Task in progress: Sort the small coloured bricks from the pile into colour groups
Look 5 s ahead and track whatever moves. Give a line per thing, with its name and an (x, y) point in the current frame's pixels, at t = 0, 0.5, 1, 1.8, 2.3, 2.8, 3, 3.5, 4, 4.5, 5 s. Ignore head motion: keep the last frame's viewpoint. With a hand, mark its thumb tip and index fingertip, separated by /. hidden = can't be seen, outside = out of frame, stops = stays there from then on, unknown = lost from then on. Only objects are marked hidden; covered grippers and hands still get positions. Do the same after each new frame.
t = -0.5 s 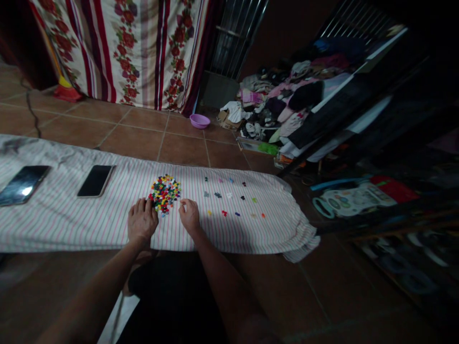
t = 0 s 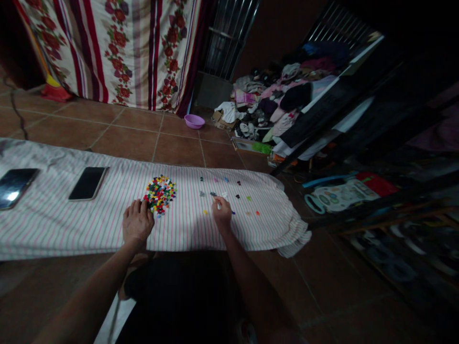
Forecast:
tan brick: (216, 200) (245, 209) (249, 213) stops
right hand: (213, 202)/(211, 199) (247, 211)/(245, 209) (251, 215)/(249, 213) (236, 204)/(232, 200) (195, 204)/(189, 200) (169, 203)/(164, 196) (164, 202)/(161, 195) (164, 200)/(162, 199) (168, 199)/(165, 199) (168, 199)/(166, 199) (172, 200)/(170, 199)

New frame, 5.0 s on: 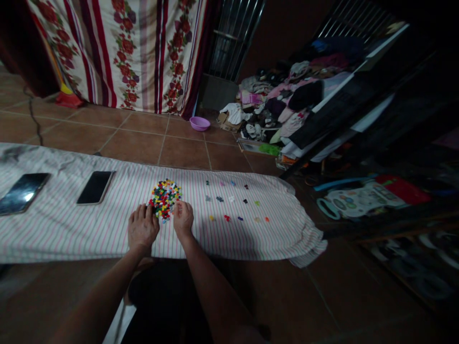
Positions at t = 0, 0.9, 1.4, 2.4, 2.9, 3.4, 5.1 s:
right hand: (177, 205)/(175, 204) (216, 211)/(214, 208) (257, 218)/(255, 215) (254, 222)/(251, 216) (258, 220)/(258, 218) (224, 226)/(223, 220) (203, 215)/(202, 215)

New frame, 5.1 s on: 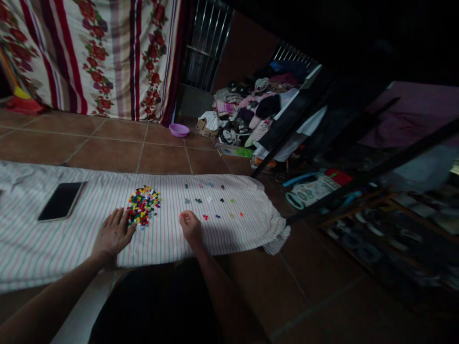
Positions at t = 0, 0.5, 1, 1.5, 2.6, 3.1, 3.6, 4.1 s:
orange brick: (181, 217) (238, 215) (247, 215) (242, 214) stops
left hand: (134, 226)/(130, 214) (126, 229)/(133, 224) (126, 229)/(133, 223) (131, 228)/(132, 217) (135, 224)/(129, 211) stops
right hand: (183, 217)/(181, 216) (239, 217)/(236, 214) (249, 217)/(246, 214) (246, 216)/(243, 213) (247, 212)/(245, 211) (214, 203)/(212, 200) (165, 211)/(160, 209) (143, 213)/(139, 213)

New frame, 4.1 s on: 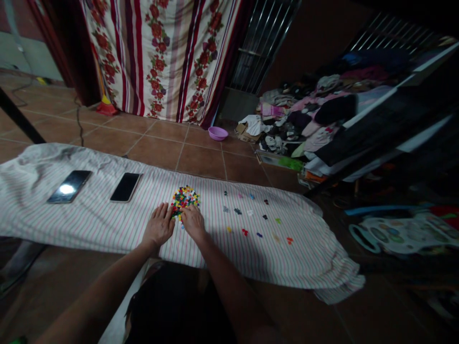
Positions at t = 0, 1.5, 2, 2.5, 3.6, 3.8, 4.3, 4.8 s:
dark green brick: hidden (195, 200) (226, 192) stops
right hand: (183, 213)/(179, 211) (196, 204)/(194, 201) (229, 194)/(226, 192) (230, 195)/(226, 193) (191, 204)/(187, 201) stops

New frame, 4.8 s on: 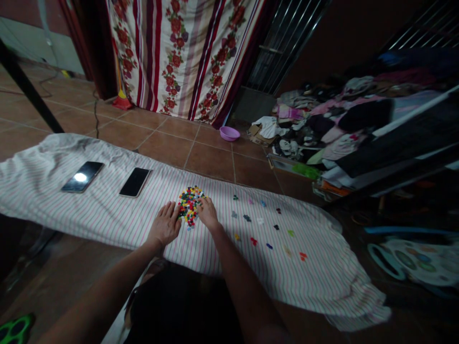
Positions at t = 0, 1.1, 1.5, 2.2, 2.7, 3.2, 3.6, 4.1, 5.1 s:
dark green brick: hidden (203, 202) (207, 204) (215, 200) (234, 196) (238, 197) stops
right hand: (199, 205)/(196, 201) (202, 203)/(203, 203) (210, 201)/(210, 200) (216, 198)/(215, 199) (235, 199)/(232, 196) (241, 200)/(237, 196) (240, 201)/(236, 196) (222, 201)/(217, 197) unknown

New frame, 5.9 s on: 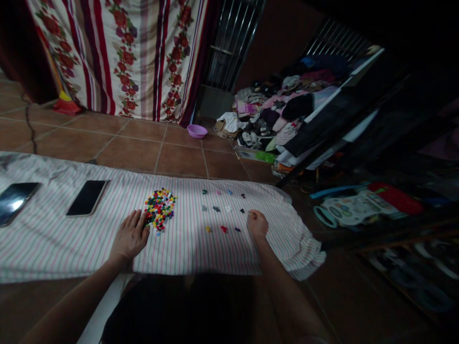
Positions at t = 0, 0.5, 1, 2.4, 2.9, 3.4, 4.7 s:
small red brick: hidden hidden hidden hidden (174, 215) (219, 218) (217, 218)
right hand: (253, 216)/(249, 212) (260, 215)/(257, 213) (257, 209)/(255, 207) (174, 218)/(172, 217) (175, 217)/(174, 216) (221, 223)/(217, 218) (218, 221)/(216, 217)

